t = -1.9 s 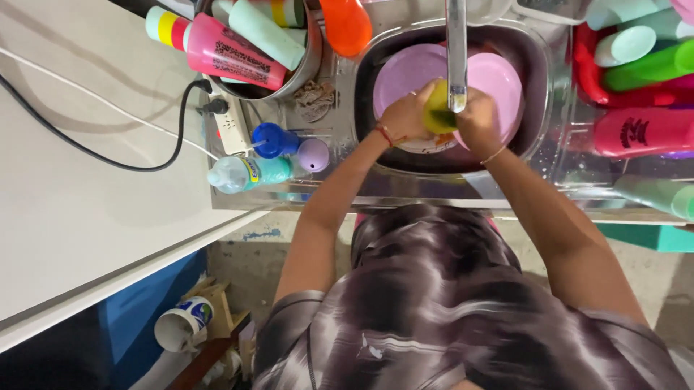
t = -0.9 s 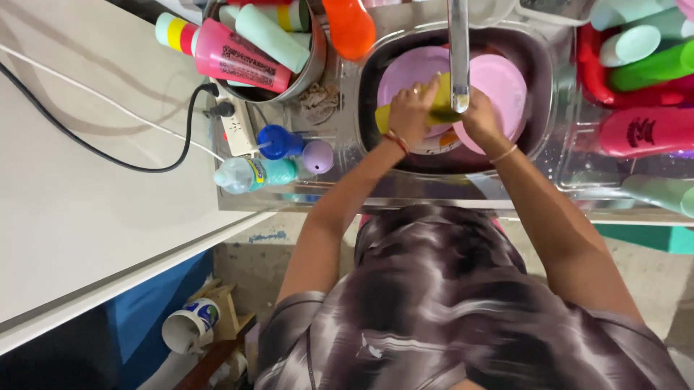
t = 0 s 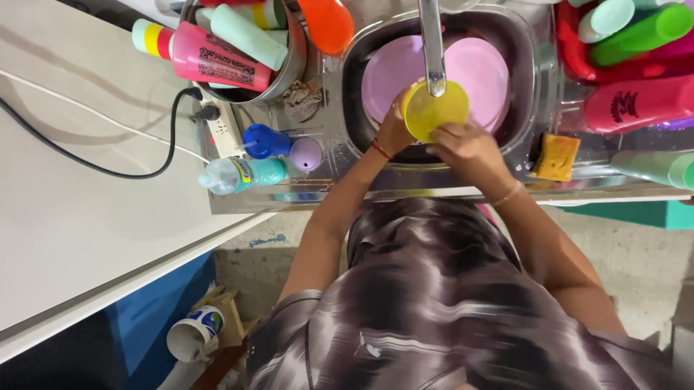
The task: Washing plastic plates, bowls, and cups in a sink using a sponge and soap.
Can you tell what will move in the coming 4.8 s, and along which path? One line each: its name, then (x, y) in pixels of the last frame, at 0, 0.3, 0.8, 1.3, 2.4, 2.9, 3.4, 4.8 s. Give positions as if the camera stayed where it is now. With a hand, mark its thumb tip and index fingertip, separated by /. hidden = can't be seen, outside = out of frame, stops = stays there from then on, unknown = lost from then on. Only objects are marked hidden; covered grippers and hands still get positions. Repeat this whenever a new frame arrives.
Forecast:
yellow plastic tumbler: (435, 109) (425, 105) (413, 99) (400, 100) (403, 99) (419, 109) (406, 105) (389, 135)
left hand: (429, 119)/(431, 90) (423, 131)/(398, 87) (381, 101)/(370, 93) (366, 113)/(363, 104) (389, 136)/(376, 111) (381, 129)/(386, 122) (381, 121)/(369, 107) (407, 162)/(406, 126)
right hand: (438, 144)/(439, 138) (432, 133)/(433, 139) (451, 104)/(449, 105) (424, 111)/(430, 108) (432, 89)/(433, 90) (439, 125)/(443, 130) (444, 106)/(444, 107) (393, 156)/(401, 124)

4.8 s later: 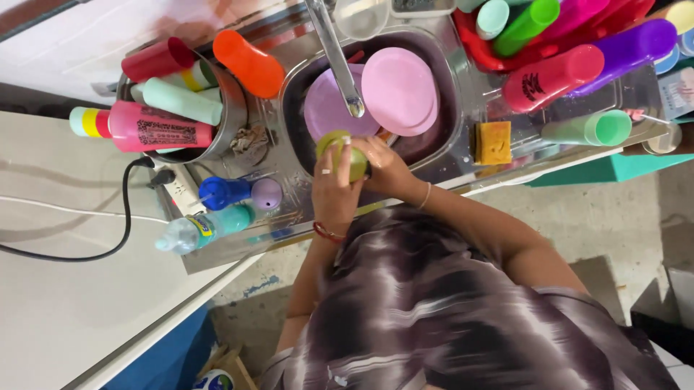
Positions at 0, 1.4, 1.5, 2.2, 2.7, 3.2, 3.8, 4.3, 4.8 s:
yellow plastic tumbler: (340, 155) (501, 81) stops
yellow-orange sponge: (493, 143) (493, 143) (493, 143) (493, 143) (493, 143) (490, 136) (369, 103) (387, 103) (406, 103)
mint green plastic cup: (600, 129) (582, 126) (556, 130) (405, 98) (355, 118) (372, 132) (366, 140) (349, 157) (347, 167)
mint green plastic cup: (568, 131) (561, 131) (541, 132) (343, 142) (303, 140) stops
left hand: (364, 176)/(351, 143) (433, 177)/(434, 148) (458, 171)/(463, 136) (364, 144)/(326, 125) (373, 133)/(351, 101) (363, 117)/(375, 120) (353, 117)/(359, 113) (357, 132)/(354, 110) (365, 143)/(354, 119)
right hand: (349, 173)/(347, 142) (560, 148)/(568, 147) (536, 152)/(540, 152) (407, 124)/(411, 126) (370, 122)/(366, 122) (480, 151)/(497, 137) (365, 104)/(368, 103) (353, 116)/(362, 108) (349, 107)/(370, 119)

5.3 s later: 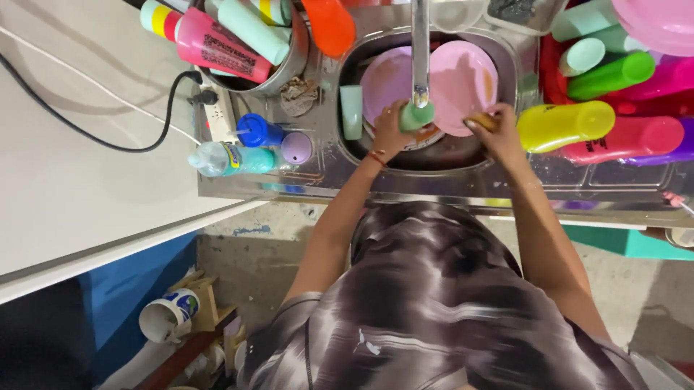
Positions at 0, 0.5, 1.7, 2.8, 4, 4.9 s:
yellow-orange sponge: (483, 121) (534, 176) (547, 186) (547, 186) (461, 121) (464, 125)
mint green plastic cup: (415, 116) (419, 116) (407, 135) (619, 172) (629, 171) (629, 171)
mint green plastic cup: (351, 112) (351, 112) (351, 112) (351, 112) (415, 111) (402, 107)
left hand: (424, 134)/(411, 101) (433, 126)/(414, 90) (373, 126)/(365, 122) (380, 145)/(376, 135) (428, 123)/(408, 96) (414, 132)/(423, 93)
right hand: (466, 127)/(482, 113) (523, 179)/(548, 173) (403, 151)/(411, 125) (623, 166)/(667, 159) (457, 140)/(469, 109) (410, 120)/(409, 114)

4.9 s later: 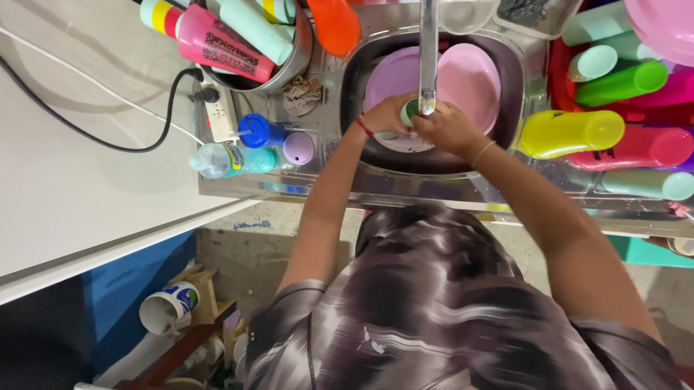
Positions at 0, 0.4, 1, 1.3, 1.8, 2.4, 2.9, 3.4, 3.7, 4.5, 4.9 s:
yellow-orange sponge: (471, 133) (473, 134) (517, 185) (530, 192) (530, 192) (530, 192) (530, 192) (530, 192) (530, 192) (498, 169) (386, 117)
mint green plastic cup: (408, 114) (415, 109) (415, 123) (393, 101) (426, 109) (410, 115) (379, 100) (367, 48) (360, 16) stops
pink plastic plate: (467, 87) (467, 87) (467, 87) (467, 87) (467, 87) (467, 87) (467, 87) (457, 87) (451, 105) (410, 113) (418, 119)
left hand: (419, 137)/(430, 98) (432, 136)/(423, 95) (406, 98)/(415, 102) (380, 85)/(393, 89) (437, 122)/(420, 88) (387, 112)/(403, 112) (378, 105)/(376, 73) (363, 1)/outside (394, 60)/(387, 58) (388, 123)/(367, 102) (391, 128)/(376, 111)
right hand: (415, 126)/(414, 119) (468, 149)/(478, 130) (507, 196)/(529, 184) (475, 155)/(490, 137) (409, 131)/(430, 103) (405, 135)/(409, 100) (434, 145)/(446, 129) (447, 140)/(447, 116) (436, 144)/(435, 137) (496, 179)/(511, 160) (392, 117)/(384, 109)

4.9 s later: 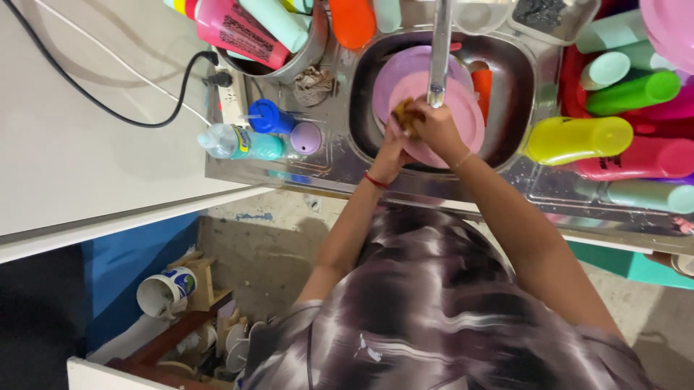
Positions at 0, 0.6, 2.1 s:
yellow-orange sponge: (407, 115) (418, 84) (408, 130)
left hand: (412, 125)/(396, 108) (421, 145)/(411, 97) (389, 107)/(390, 96)
right hand: (412, 115)/(405, 106) (426, 79)/(423, 74) (409, 132)/(410, 127)

